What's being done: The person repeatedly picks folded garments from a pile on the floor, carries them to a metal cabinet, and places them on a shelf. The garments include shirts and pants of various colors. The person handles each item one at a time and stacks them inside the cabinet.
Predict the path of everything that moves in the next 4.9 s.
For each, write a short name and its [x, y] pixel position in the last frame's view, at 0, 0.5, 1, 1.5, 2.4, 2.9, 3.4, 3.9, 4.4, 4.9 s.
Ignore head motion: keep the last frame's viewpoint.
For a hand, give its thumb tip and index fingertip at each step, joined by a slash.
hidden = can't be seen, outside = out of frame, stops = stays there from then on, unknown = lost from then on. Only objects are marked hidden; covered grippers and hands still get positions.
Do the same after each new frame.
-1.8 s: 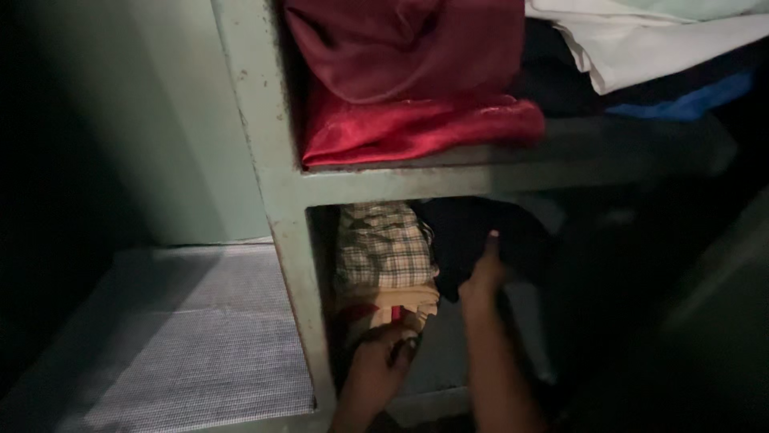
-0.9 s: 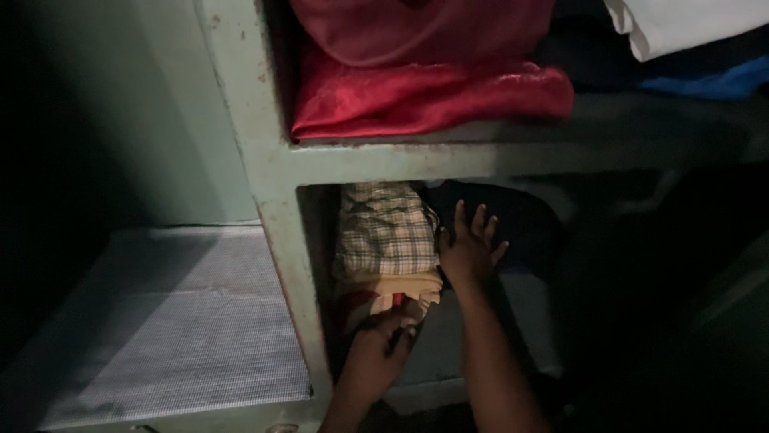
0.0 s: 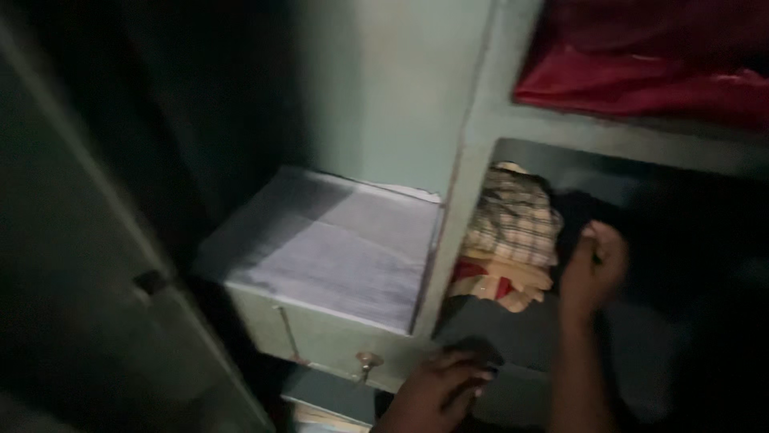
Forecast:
left hand: [477, 393]/[487, 376] [232, 431]/[296, 418] outside outside outside outside outside outside outside outside
right hand: [589, 229]/[593, 224] [456, 375]/[450, 359] outside outside outside outside outside outside outside unknown

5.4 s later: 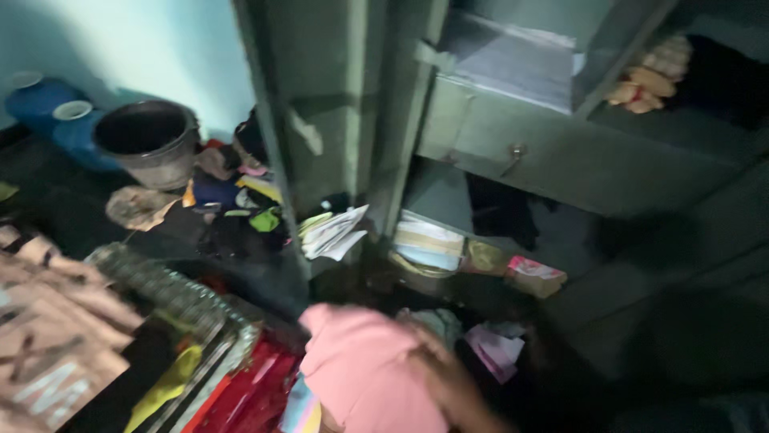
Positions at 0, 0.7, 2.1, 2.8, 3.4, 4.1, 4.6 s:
pink folded garment: [370, 373] [530, 304] [665, 187] [664, 48] [651, 53] [662, 44] [674, 41]
left hand: [342, 351]/[368, 342] [490, 277]/[501, 279] [653, 114]/[653, 110] [646, 112]/[655, 102] [647, 111]/[652, 99] [646, 113]/[653, 99] [653, 107]/[658, 93]
right hand: [400, 359]/[393, 333] [601, 319]/[572, 296] [710, 189]/[698, 194] [720, 12]/[701, 15] [646, 25]/[645, 12] [656, 26]/[671, 3] [690, 58]/[686, 49]

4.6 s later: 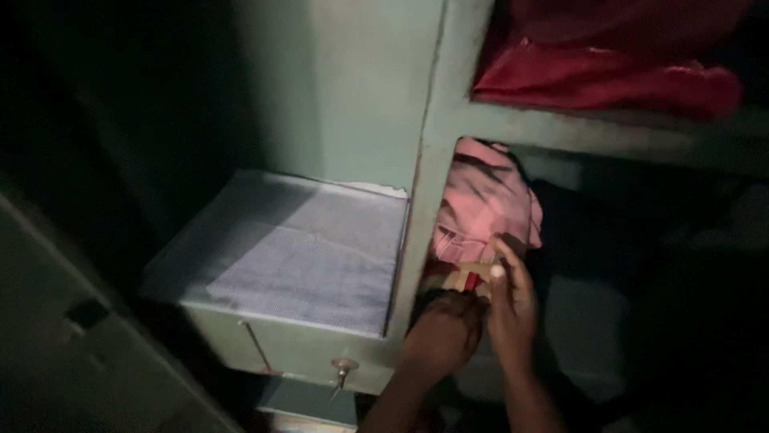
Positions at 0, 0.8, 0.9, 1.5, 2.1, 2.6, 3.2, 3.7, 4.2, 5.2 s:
left hand: [477, 330]/[482, 304] outside outside outside outside outside outside outside outside outside
right hand: [498, 268]/[496, 245] outside outside outside outside outside outside outside outside outside

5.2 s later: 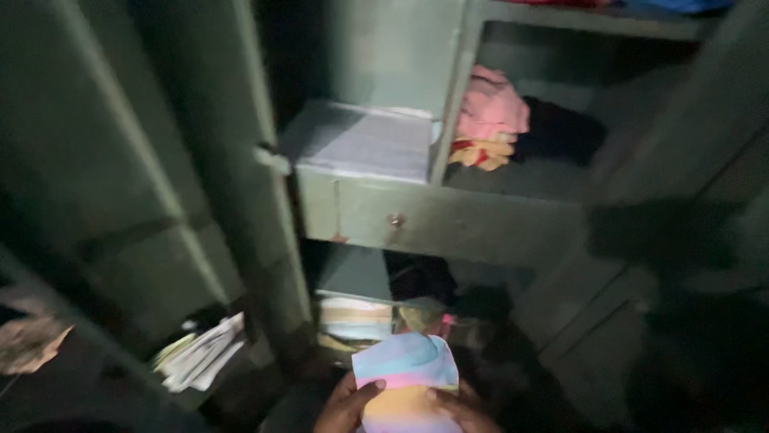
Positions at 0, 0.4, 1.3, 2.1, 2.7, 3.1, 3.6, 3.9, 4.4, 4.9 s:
pastel rainbow striped garment: [406, 387] [456, 348] [536, 277] [518, 128] [482, 112] [481, 113] [493, 100] [503, 95] [503, 95] hidden
left hand: [381, 383]/[387, 358] [420, 341]/[420, 332] [467, 209]/[471, 196] [494, 177]/[500, 162] [492, 170]/[495, 161] [491, 171]/[494, 162] [492, 171]/[495, 161] [491, 177]/[491, 173] [470, 198]/[472, 193] [365, 263]/[372, 255]
right hand: [429, 388]/[423, 362] [491, 336]/[485, 330] [570, 252]/[557, 273] [553, 94]/[539, 94] [511, 68]/[518, 61] [462, 92]/[468, 84] [488, 91]/[488, 78] [499, 131]/[486, 133] [483, 179]/[467, 188] [428, 218]/[414, 235]

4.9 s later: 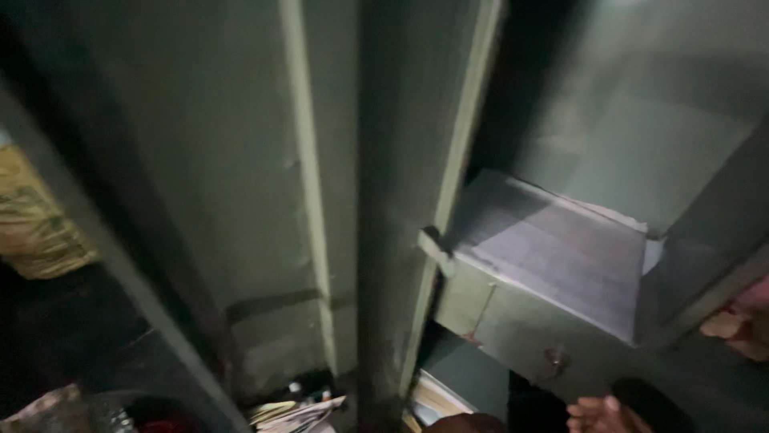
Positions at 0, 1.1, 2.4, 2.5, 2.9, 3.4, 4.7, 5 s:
left hand: outside/[515, 423] outside outside outside outside outside outside outside/[711, 426]
right hand: [603, 378]/[572, 386] outside outside outside outside outside outside outside

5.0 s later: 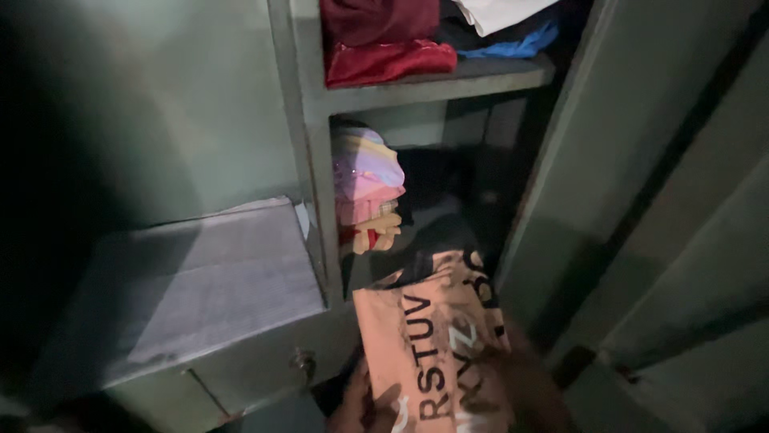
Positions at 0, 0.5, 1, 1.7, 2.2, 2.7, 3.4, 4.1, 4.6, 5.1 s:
peach alphabet-print garment: [435, 351] [460, 200] [433, 164] [437, 165] [437, 167] [435, 177] [431, 182] stops
left hand: [388, 359]/[388, 341] [391, 263]/[401, 266] [415, 262]/[405, 253] [414, 262]/[405, 254] [411, 266]/[406, 255] [407, 266]/[402, 254] [411, 273]/[409, 261] [241, 400]/[323, 350] outside outside
right hand: [476, 324]/[489, 308] [482, 212]/[493, 197] [431, 173]/[424, 171] [438, 181]/[444, 178] [420, 162]/[421, 144] [416, 178]/[413, 165] [449, 237]/[436, 231] [442, 328]/[406, 315] [425, 387]/[378, 374] outside

